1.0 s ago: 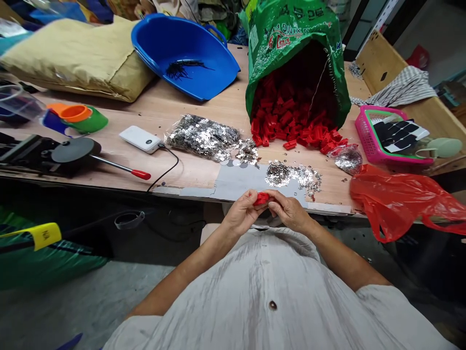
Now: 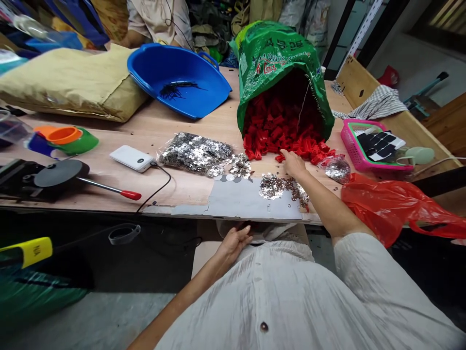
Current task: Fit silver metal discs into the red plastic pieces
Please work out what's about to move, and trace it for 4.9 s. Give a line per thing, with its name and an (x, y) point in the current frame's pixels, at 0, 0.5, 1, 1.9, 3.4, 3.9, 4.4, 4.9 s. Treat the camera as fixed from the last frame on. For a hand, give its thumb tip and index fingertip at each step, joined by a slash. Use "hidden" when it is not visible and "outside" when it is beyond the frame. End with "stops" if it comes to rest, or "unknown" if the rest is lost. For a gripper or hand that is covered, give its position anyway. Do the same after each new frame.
red plastic piece: (280, 157) (257, 206) (259, 218) (260, 215) (262, 222) stops
small yellow-handled tool: hidden hidden hidden hidden (282, 209) (281, 214) (284, 218) (284, 221)
left hand: (252, 227)/(245, 226) (260, 214)/(255, 199) (257, 220)/(256, 208) (263, 219)/(260, 203) (262, 215)/(267, 205) (266, 217)/(270, 211) (269, 229)/(270, 217) (265, 228)/(265, 217)
right hand: (284, 161)/(282, 152) (263, 208)/(261, 208) (293, 184)/(291, 183) (273, 210)/(272, 210) (270, 214)/(272, 212) (272, 217)/(277, 216) (273, 221)/(274, 216) (275, 222)/(274, 216)

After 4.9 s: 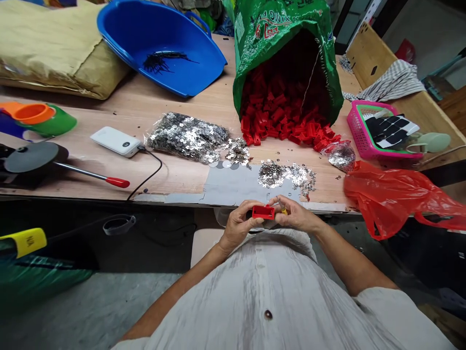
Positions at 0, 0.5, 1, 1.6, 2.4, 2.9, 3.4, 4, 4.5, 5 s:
red plastic piece: (264, 212) (254, 205) (255, 205) (259, 202) (258, 201) (256, 201) (253, 198) (254, 199) (246, 197) (258, 206)
small yellow-handled tool: (283, 211) hidden hidden (282, 196) (282, 202) hidden hidden hidden hidden hidden
left hand: (264, 219)/(264, 207) (258, 211)/(257, 196) (259, 212)/(258, 196) (261, 208)/(259, 189) (260, 206)/(257, 191) (260, 207)/(257, 194) (258, 205)/(262, 194) (257, 204)/(261, 196) (252, 197)/(247, 193) (252, 199)/(254, 204)
right hand: (274, 212)/(273, 205) (282, 184)/(282, 186) (282, 184)/(282, 184) (270, 199)/(271, 195) (269, 201)/(272, 201) (271, 199)/(266, 196) (268, 204)/(263, 203) (266, 204)/(261, 205) (270, 204)/(261, 193) (265, 208)/(257, 201)

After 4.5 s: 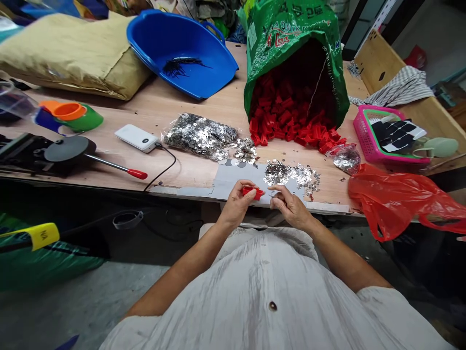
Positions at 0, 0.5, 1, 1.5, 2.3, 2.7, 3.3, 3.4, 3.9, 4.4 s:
red plastic piece: (253, 193) (263, 201) (260, 213) hidden hidden hidden hidden hidden hidden hidden
red plastic piece: hidden hidden hidden (330, 147) (268, 216) (267, 214) (263, 207) (263, 206) (263, 200) (263, 199)
left hand: (258, 192)/(253, 189) (258, 194)/(260, 199) (259, 205)/(256, 210) (253, 214)/(249, 208) (267, 207)/(277, 205) (264, 213)/(271, 199) (263, 209)/(260, 198) (264, 209)/(260, 196) (267, 205)/(260, 192) (269, 205)/(265, 192)
right hand: (274, 201)/(267, 190) (270, 203)/(263, 197) (288, 184)/(282, 179) (326, 149)/(332, 143) (281, 206)/(274, 201) (301, 168)/(298, 168) (300, 176)/(298, 176) (301, 176)/(298, 175) (302, 172)/(299, 170) (277, 200)/(272, 201)

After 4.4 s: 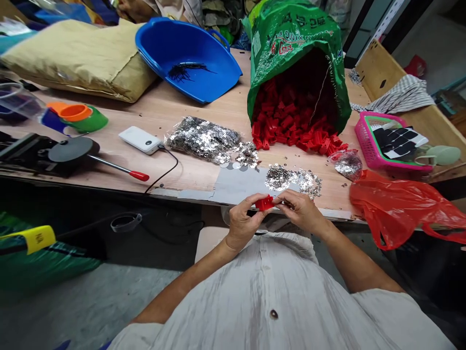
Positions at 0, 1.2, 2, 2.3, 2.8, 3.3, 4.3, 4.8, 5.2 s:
red plastic piece: (264, 203) (268, 214) (263, 208) (261, 207) (261, 205) (263, 201) (266, 204) (257, 198) (258, 198)
small yellow-handled tool: hidden (284, 209) hidden hidden hidden (289, 199) (285, 204) hidden hidden
left hand: (271, 210)/(267, 197) (274, 222)/(272, 210) (266, 216)/(260, 203) (265, 215)/(259, 203) (265, 213)/(258, 201) (267, 209)/(264, 192) (267, 209)/(265, 194) (262, 205)/(263, 194) (262, 205)/(266, 193)
right hand: (278, 205)/(274, 206) (275, 214)/(278, 211) (294, 181)/(292, 181) (292, 181)/(291, 181) (292, 181)/(292, 181) (275, 201)/(280, 199) (271, 207)/(278, 205) (274, 203)/(268, 199) (271, 205)/(266, 203)

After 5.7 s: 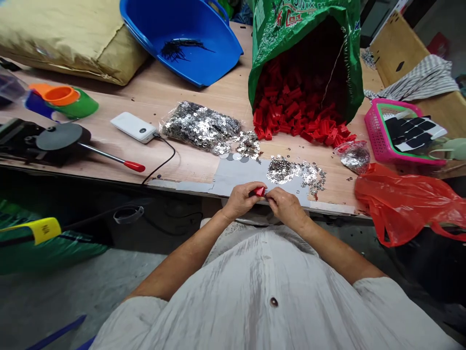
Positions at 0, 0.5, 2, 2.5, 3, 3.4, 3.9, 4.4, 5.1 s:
red plastic piece: hidden hidden (309, 140) (272, 184) (270, 195) (268, 203) (268, 202) (270, 197) (270, 204)
left hand: (263, 198)/(267, 189) (258, 190)/(255, 192) (263, 217)/(262, 212) (268, 195)/(266, 175) (270, 206)/(267, 183) (273, 210)/(272, 198) (271, 207)/(269, 195) (276, 205)/(271, 191) (278, 211)/(277, 197)
right hand: (270, 199)/(264, 200) (274, 200)/(266, 186) (305, 141)/(306, 141) (279, 194)/(273, 193) (273, 203)/(273, 203) (290, 196)/(286, 196) (308, 184)/(307, 185) (301, 189)/(300, 189) (281, 202)/(274, 202)

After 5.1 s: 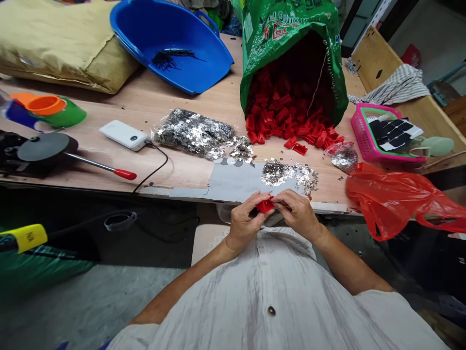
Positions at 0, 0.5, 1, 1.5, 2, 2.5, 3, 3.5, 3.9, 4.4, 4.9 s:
red plastic piece: (265, 205) (266, 206) (267, 212) (261, 207) (233, 237) (267, 199) (264, 197) (256, 192) stops
left hand: (273, 212)/(271, 198) (272, 213)/(272, 200) (271, 219)/(272, 206) (262, 215)/(261, 200) (240, 241)/(239, 228) (268, 202)/(266, 187) (265, 199)/(266, 182) (263, 200)/(261, 180) (258, 201)/(261, 190) stops
right hand: (276, 203)/(269, 203) (276, 203)/(280, 201) (274, 212)/(278, 208) (295, 194)/(295, 192) (303, 187)/(302, 188) (285, 196)/(283, 195) (275, 204)/(272, 207) (276, 197)/(267, 187) (267, 199)/(262, 197) (266, 200)/(261, 200) (263, 199)/(259, 199)

